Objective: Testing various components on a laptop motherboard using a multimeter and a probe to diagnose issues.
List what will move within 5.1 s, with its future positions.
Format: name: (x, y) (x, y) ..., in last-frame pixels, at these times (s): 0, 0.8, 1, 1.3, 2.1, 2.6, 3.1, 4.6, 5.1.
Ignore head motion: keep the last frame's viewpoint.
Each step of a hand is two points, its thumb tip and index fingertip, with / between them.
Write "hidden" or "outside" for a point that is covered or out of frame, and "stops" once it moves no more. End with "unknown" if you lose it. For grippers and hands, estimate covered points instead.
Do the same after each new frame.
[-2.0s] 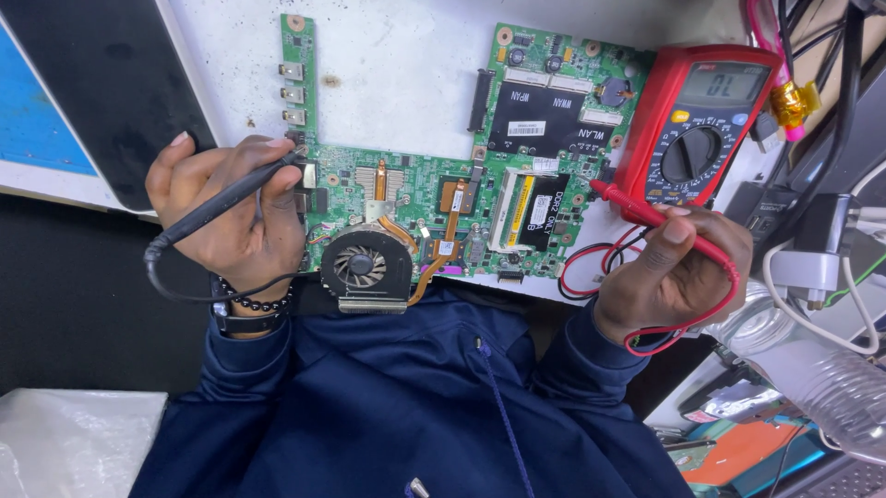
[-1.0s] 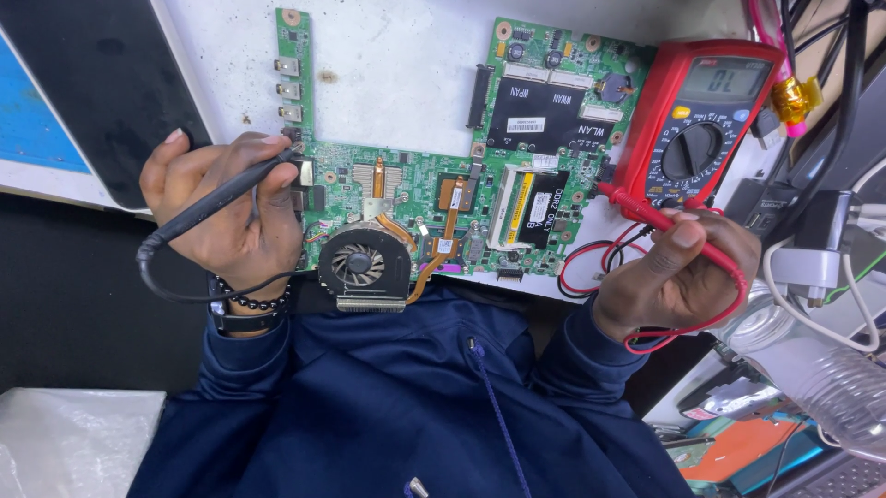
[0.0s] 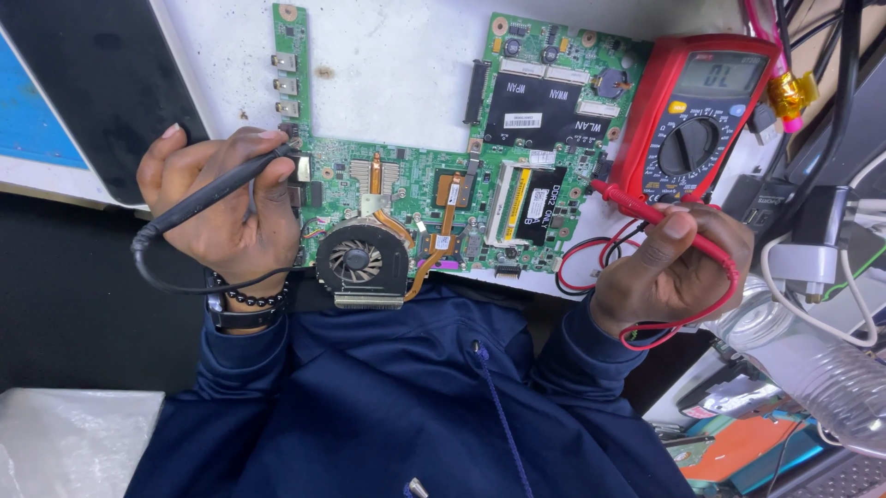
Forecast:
red multimeter probe: (653, 216) (641, 243) stops
right hand: (690, 217)/(672, 217) (683, 240)/(671, 245) (679, 232)/(664, 237) stops

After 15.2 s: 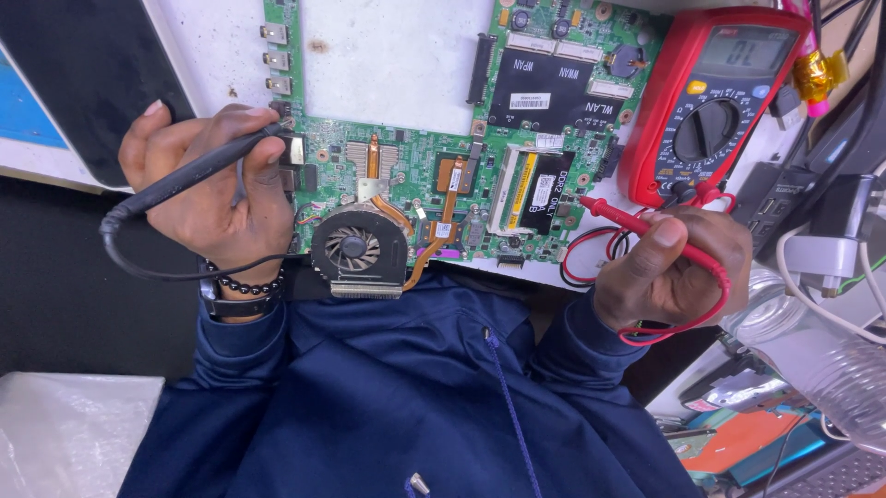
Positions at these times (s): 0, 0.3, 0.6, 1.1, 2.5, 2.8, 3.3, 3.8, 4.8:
red multimeter probe: (638, 225) (639, 225) (638, 226) (696, 250) (644, 275) (644, 279) (664, 289) (614, 281) (613, 278)
black multimeter probe: (191, 172) (191, 171) (191, 171) (191, 169) (200, 154) stops
left hand: (268, 138)/(260, 112) (268, 138)/(261, 113) (269, 140)/(262, 112) (269, 142)/(260, 107) (270, 147)/(271, 117) (273, 152)/(276, 114) (263, 170)/(275, 126) (264, 162)/(276, 127) (264, 162)/(270, 119)
right hand: (682, 221)/(667, 220) (684, 222)/(668, 221) (682, 222)/(666, 222) (764, 300)/(757, 273) (636, 273)/(664, 271) (634, 276)/(660, 276) (661, 305)/(695, 266) (603, 282)/(616, 261) (604, 272)/(613, 261)

